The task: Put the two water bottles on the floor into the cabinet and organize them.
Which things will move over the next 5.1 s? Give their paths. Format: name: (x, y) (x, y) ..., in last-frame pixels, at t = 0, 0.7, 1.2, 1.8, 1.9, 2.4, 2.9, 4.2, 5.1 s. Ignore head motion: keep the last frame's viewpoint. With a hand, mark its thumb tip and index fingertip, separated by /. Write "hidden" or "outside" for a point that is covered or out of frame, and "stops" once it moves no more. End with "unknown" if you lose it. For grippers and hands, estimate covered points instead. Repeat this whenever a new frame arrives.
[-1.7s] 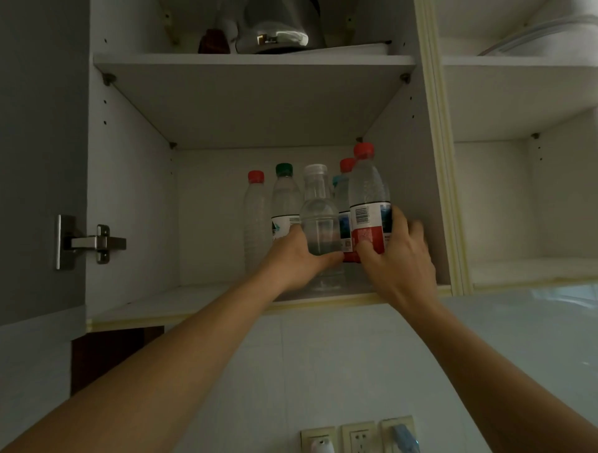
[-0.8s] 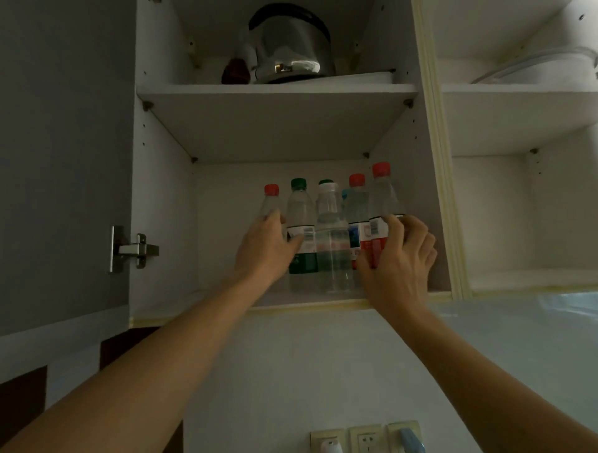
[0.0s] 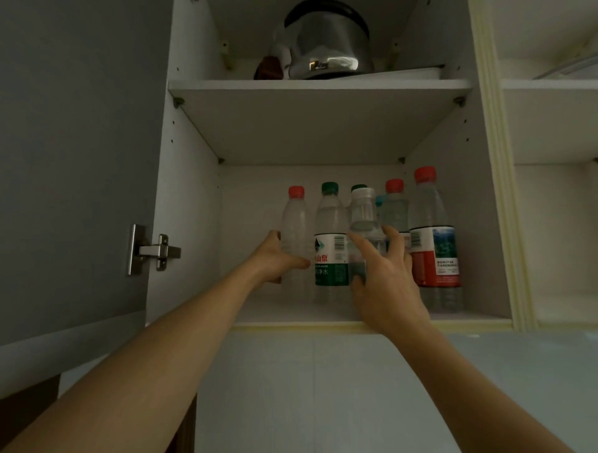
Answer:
unlabeled clear bottle with red cap: (296, 243) (245, 241) (243, 241) (223, 236) (223, 237) (237, 242) (239, 244) (235, 246) (234, 244)
green-label bottle with green cap: (331, 246) (331, 246) (329, 243) (283, 244) (284, 244) (276, 246) (268, 248) (257, 249) (255, 220)
left hand: (311, 262)/(296, 243) (263, 263)/(244, 246) (260, 261)/(242, 245) (241, 259)/(207, 235) (241, 259)/(208, 234) (252, 269)/(219, 212) (248, 272)/(224, 215) (229, 276)/(233, 215) (232, 264)/(229, 213)
right hand: (360, 279)/(351, 230) (316, 206)/(324, 164) (310, 199)/(312, 180) (262, 191)/(278, 171) (265, 224)/(283, 196) (267, 265)/(271, 253) (262, 268)/(269, 259) (259, 282)/(258, 218) (265, 259)/(263, 205)

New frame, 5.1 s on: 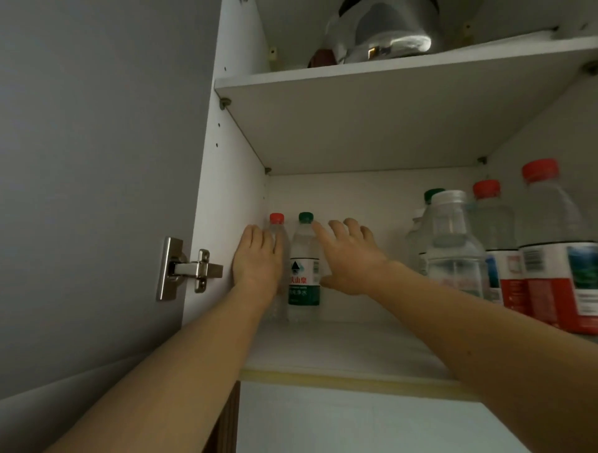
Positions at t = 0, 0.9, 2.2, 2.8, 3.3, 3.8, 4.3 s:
clear wide-neck bottle with white cap: (454, 260) (458, 276) (334, 269) (333, 271) (336, 272) (332, 274) (331, 274)
red-label bottle with red cap: (558, 257) (555, 257) (374, 264) (369, 267) (365, 264) stops
left hand: (278, 283)/(276, 226) (500, 259)/(452, 213) (354, 303)/(331, 202) (350, 297)/(344, 241) (349, 310)/(344, 231) (334, 305)/(332, 241) (335, 306)/(335, 237)
right hand: (317, 280)/(314, 217) (528, 262)/(574, 192) (358, 283)/(381, 239) (351, 284)/(379, 246) (353, 295)/(375, 217) (374, 310)/(361, 234) (374, 309)/(357, 229)

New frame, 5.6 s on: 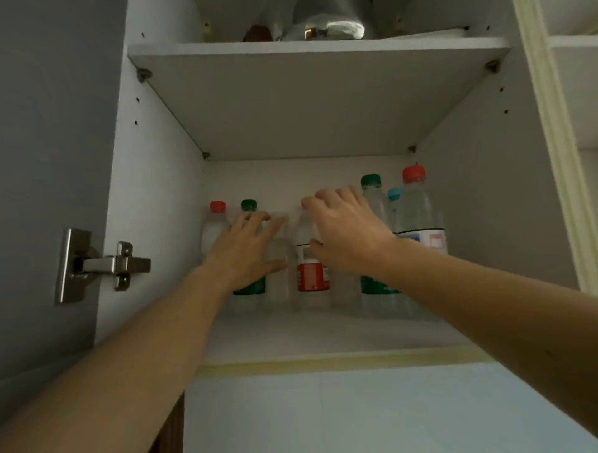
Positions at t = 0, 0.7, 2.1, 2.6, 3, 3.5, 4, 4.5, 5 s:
red-label bottle with red cap: (311, 257) (331, 227) stops
red-label bottle with red cap: (420, 227) (428, 242) (305, 248) (287, 243) stops
green-label bottle with green cap: (376, 210) (378, 245) (225, 255) stops
slim clear bottle with white cap: (359, 213) (359, 213) (359, 213) (359, 213) (382, 242) (380, 250) (356, 255) (352, 256) (350, 255)
pale blue bottle with blue cap: (394, 201) (394, 201) (394, 201) (394, 201) (401, 247) (403, 251) stops
left hand: (287, 262)/(280, 214) (400, 242)/(362, 214) (245, 252)/(213, 216) (314, 216)/(306, 169) (389, 256)/(363, 211) (385, 245)/(353, 196) (365, 250)/(353, 212) (356, 282)/(354, 214) (347, 273)/(344, 213)
right hand: (314, 239)/(306, 201) (408, 260)/(425, 224) (286, 273)/(308, 251) (347, 219)/(359, 198) (394, 258)/(396, 232) (394, 259)/(414, 226) (396, 261)/(412, 224) (399, 274)/(413, 228) (402, 282)/(410, 237)

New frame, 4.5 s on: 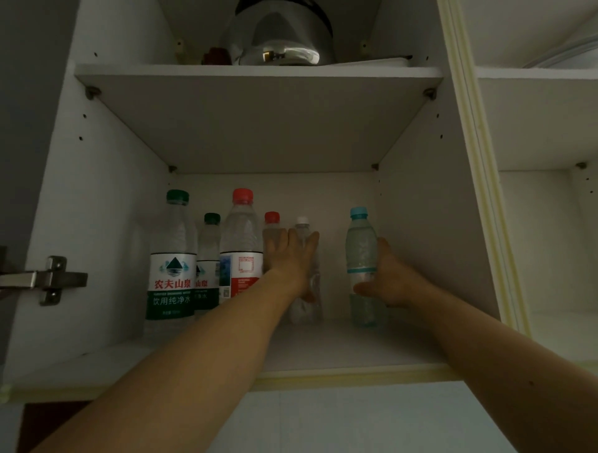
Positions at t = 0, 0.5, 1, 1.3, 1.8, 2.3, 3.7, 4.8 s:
red-label bottle with red cap: (242, 255) (242, 255) (242, 255) (242, 255) (242, 255) (242, 255) (350, 262) (360, 261)
slim clear bottle with white cap: (305, 271) (302, 270) (301, 266) (305, 268) (305, 271) (285, 279) stops
pale blue bottle with blue cap: (363, 266) (357, 267) (330, 267) (331, 268) (337, 269) (327, 262) stops
left hand: (314, 297)/(314, 228) (304, 287)/(304, 228) (305, 281)/(294, 222) (309, 281)/(298, 221) (311, 275)/(311, 237) (204, 264)/(177, 219) (222, 307)/(175, 252) (220, 302)/(174, 250)
right hand: (353, 290)/(371, 243) (357, 298)/(369, 253) (337, 293)/(349, 254) (332, 295)/(346, 256) (332, 288)/(350, 247) (236, 262)/(268, 234) (346, 328)/(331, 253) (357, 314)/(338, 230)

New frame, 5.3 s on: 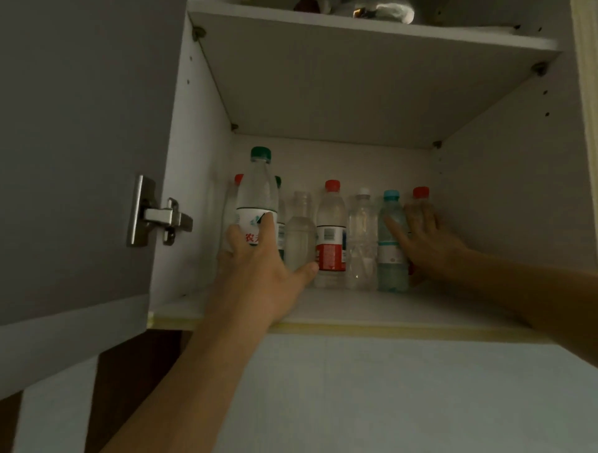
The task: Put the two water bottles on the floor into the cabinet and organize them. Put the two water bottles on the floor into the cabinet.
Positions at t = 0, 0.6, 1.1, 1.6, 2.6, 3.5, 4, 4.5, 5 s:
red-label bottle with red cap: (421, 234) (443, 221) stops
left hand: (314, 260)/(265, 207) (287, 236)/(265, 208) (344, 421)/(336, 421) unknown
right hand: (400, 275)/(391, 205) (350, 242)/(358, 237) outside unknown

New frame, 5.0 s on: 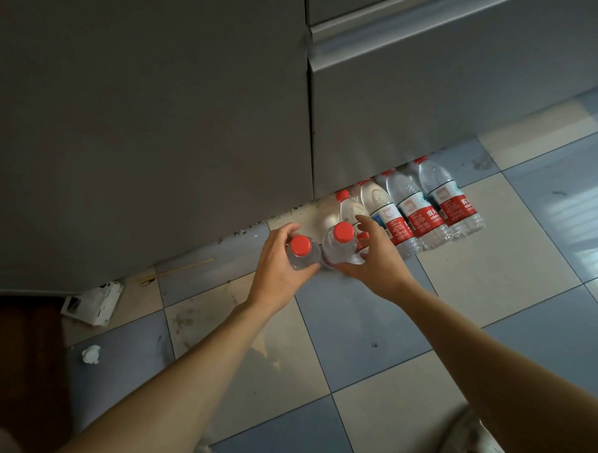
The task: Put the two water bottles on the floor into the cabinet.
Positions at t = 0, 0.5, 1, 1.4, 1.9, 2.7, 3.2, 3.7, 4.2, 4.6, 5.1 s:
red-label water bottle with red cap: (303, 254) (303, 254) (285, 247) (188, 87) hidden hidden hidden hidden hidden hidden hidden
red-label water bottle with red cap: (341, 244) (340, 242) (364, 228) hidden hidden hidden hidden hidden hidden hidden hidden
left hand: (320, 265)/(300, 228) (328, 262)/(306, 241) (323, 264)/(293, 243) unknown
right hand: (330, 263)/(352, 218) (323, 261)/(336, 232) (341, 261)/(353, 217) (444, 115)/outside unknown

